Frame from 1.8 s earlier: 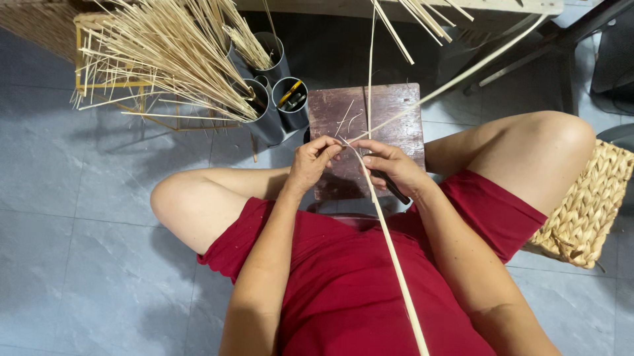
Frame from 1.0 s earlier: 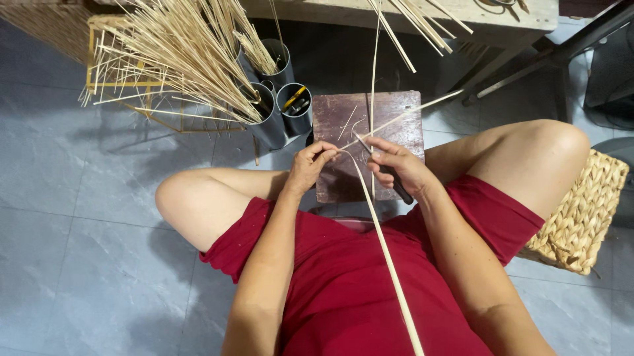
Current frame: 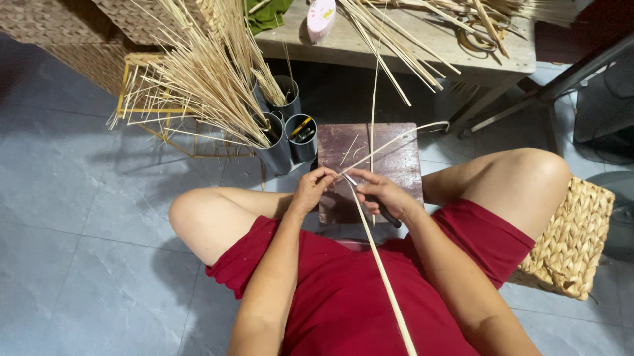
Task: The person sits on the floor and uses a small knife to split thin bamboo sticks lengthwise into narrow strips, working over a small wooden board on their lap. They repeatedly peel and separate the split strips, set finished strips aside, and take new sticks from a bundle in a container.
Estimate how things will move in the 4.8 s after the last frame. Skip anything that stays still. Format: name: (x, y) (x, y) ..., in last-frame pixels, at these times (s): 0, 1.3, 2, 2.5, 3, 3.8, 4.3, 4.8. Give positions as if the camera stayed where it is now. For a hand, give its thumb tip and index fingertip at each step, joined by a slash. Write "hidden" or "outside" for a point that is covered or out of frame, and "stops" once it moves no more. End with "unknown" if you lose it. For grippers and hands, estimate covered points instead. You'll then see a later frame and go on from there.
small black-handled knife: (372, 201) (371, 200) (375, 188) (374, 173) (386, 192) (391, 157) (424, 137) (397, 154)
thin split bamboo strip: (394, 139) (403, 140) (331, 227) (316, 269) (312, 250) (362, 159) (343, 132) (368, 142)
thin split bamboo strip: (381, 267) (378, 266) (327, 262) (322, 269) (317, 252) (381, 165) (414, 122) (404, 108)
left hand: (345, 166)/(349, 166) (346, 168)/(347, 168) (341, 149)/(352, 173) (350, 170)/(355, 176) (329, 156)/(338, 161) (355, 132)/(370, 140) (350, 139)/(359, 135) (370, 144)/(379, 151)
right hand: (343, 178)/(328, 158) (340, 178)/(325, 160) (350, 170)/(338, 138) (357, 158)/(364, 119) (356, 156)/(356, 154) (360, 134)/(358, 139) (405, 89)/(403, 99) (369, 117)/(367, 117)

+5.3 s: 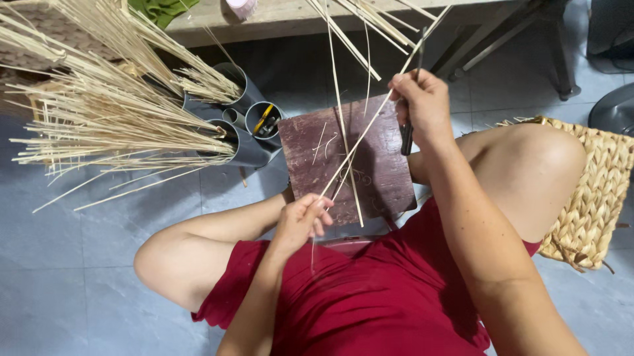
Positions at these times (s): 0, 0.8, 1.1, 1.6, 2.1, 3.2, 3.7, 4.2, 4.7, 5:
small black-handled knife: (413, 94) (373, 129) (411, 111) (464, 84) (384, 135) (364, 164) (361, 164) (368, 156) (368, 158) (399, 129)
thin split bamboo strip: (381, 107) (350, 127) (366, 139) (341, 154) (354, 150) (325, 178) (338, 143) (331, 123) (341, 132) (355, 134)
left hand: (323, 200)/(333, 202) (309, 190)/(310, 169) (327, 202)/(340, 205) (293, 232)/(307, 238) (318, 232)/(330, 229) (313, 191)/(332, 196) (315, 179)/(310, 166) (307, 181)/(314, 175) (311, 188)/(321, 187) (309, 198)/(319, 198)
right hand: (391, 65)/(390, 77) (349, 105)/(351, 111) (395, 81)/(394, 88) (466, 49)/(443, 53) (362, 132)/(359, 135) (357, 158)/(338, 131) (348, 155)/(333, 137) (358, 145)/(341, 123) (356, 148)/(343, 124) (390, 114)/(383, 88)

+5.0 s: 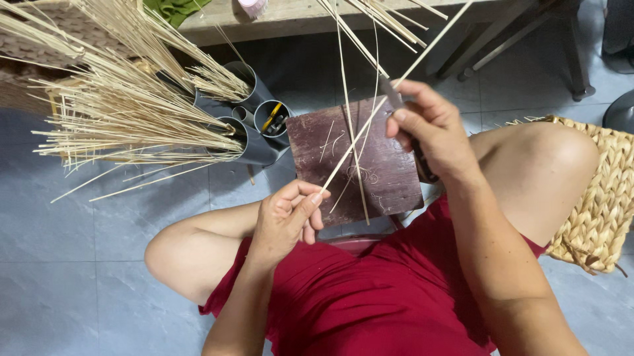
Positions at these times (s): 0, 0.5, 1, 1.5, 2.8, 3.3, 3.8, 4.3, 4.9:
small black-handled knife: (407, 127) (510, 84) (385, 161) (385, 162) (381, 161) (432, 121) (492, 101) (379, 157) (487, 101)
thin split bamboo strip: (363, 132) (340, 138) (359, 135) (378, 114) (365, 119) (371, 130) (331, 124) (374, 118) (329, 120)
left hand: (316, 195)/(326, 195) (293, 201)/(304, 201) (324, 180)/(328, 172) (326, 148)/(328, 146) (336, 162)/(344, 155) (319, 186)/(329, 184) (288, 186)/(299, 183) (323, 174)/(333, 173) (297, 164)/(310, 161)
right hand: (399, 112)/(391, 86) (514, 56)/(519, 32) (377, 151)/(359, 129) (377, 151)/(359, 130) (372, 147)/(359, 123) (424, 102)/(421, 75) (487, 75)/(496, 40) (366, 145)/(354, 129) (489, 73)/(489, 52)

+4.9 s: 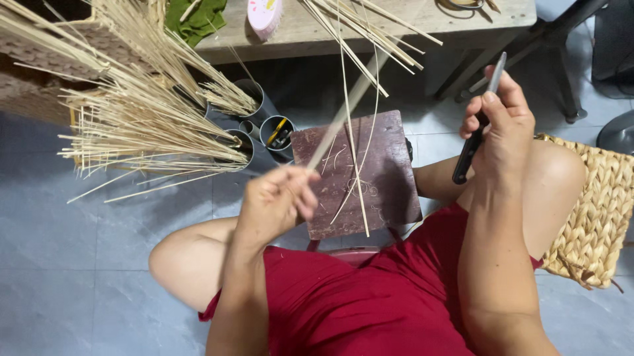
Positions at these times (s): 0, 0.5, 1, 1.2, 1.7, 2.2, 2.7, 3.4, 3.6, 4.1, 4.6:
small black-handled knife: (480, 119) (367, 201) (379, 175) (383, 171) (360, 195) (374, 181) (365, 194) (364, 205) (364, 193) (367, 189) (365, 187)
thin split bamboo strip: (332, 133) (250, 131) (367, 145) (360, 145) (369, 108) (346, 111) (343, 110) (322, 102) (330, 103) (350, 105) (370, 105)
left hand: (301, 174)/(313, 172) (265, 137)/(266, 127) (321, 190)/(333, 185) (289, 190)/(284, 178) (318, 184)/(322, 180) (306, 186)/(311, 182) (308, 187)/(316, 186) (300, 184)/(308, 182) (304, 186)/(313, 184) (310, 189)/(319, 188) (317, 192)/(322, 187)
right hand: (482, 93)/(481, 74) (361, 196)/(339, 168) (371, 162)/(357, 148) (376, 157)/(362, 145) (351, 185)/(333, 156) (365, 172)/(350, 146) (351, 186)/(342, 142) (350, 202)/(327, 167) (351, 190)/(340, 143) (354, 185)/(348, 138) (356, 183)/(340, 149)

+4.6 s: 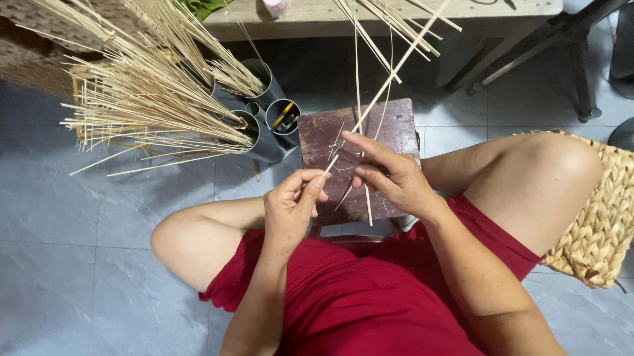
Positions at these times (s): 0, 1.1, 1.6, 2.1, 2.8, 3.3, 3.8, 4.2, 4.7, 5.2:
small black-handled knife: (371, 176) (369, 183) (416, 136) (494, 114) (359, 186) (417, 142) (484, 126) (465, 139) (396, 161) (520, 124)
thin split bamboo strip: (381, 91) (385, 115) (401, 112) (369, 157) (374, 130) (401, 119) (366, 156) (345, 110) (376, 130) (345, 132)
left hand: (321, 179)/(326, 174) (315, 188)/(320, 185) (302, 204)/(308, 202) (265, 222)/(273, 221) (312, 190)/(318, 190) (293, 208)/(299, 208) (256, 225)/(263, 223) (252, 216)/(259, 213) (278, 212)/(284, 212) (257, 217)/(266, 214)
right hand: (361, 171)/(348, 136) (356, 170)/(344, 147) (407, 120)/(404, 103) (506, 88)/(510, 74) (344, 175)/(332, 157) (413, 126)/(406, 112) (493, 101)/(490, 87) (462, 117)/(463, 91) (391, 139)/(382, 121) (535, 98)/(541, 80)

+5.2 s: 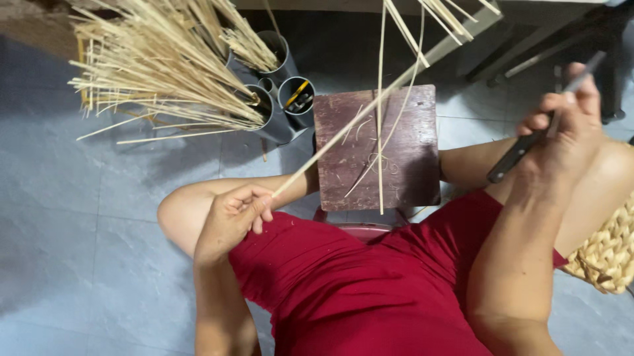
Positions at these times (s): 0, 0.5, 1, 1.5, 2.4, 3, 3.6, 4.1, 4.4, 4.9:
small black-handled knife: (545, 121) (512, 121) (483, 132) (472, 131) (447, 137) (407, 156) (444, 137) (430, 151) (374, 189) (395, 182)
thin split bamboo strip: (362, 116) (120, 99) (107, 111) (184, 136) hidden hidden hidden hidden hidden hidden
thin split bamboo strip: (406, 99) (406, 99) (406, 99) (406, 99) (406, 93) (410, 108) (421, 114) (349, 156) (333, 195) (308, 206)
left hand: (265, 197)/(274, 194) (214, 125)/(211, 122) (226, 107)/(224, 102) (243, 113)/(232, 100) (383, 145)/(375, 127) (353, 162)/(363, 156) (282, 205)/(294, 200) (278, 196)/(285, 174) (352, 152)/(358, 129) (363, 148)/(367, 133)
right hand: (565, 94)/(574, 75) (526, 101)/(527, 85) (496, 103)/(495, 87) (481, 105)/(479, 90) (453, 111)/(447, 96) (403, 140)/(396, 111) (441, 118)/(442, 92) (429, 132)/(426, 105) (367, 181)/(353, 161) (383, 179)/(374, 151)

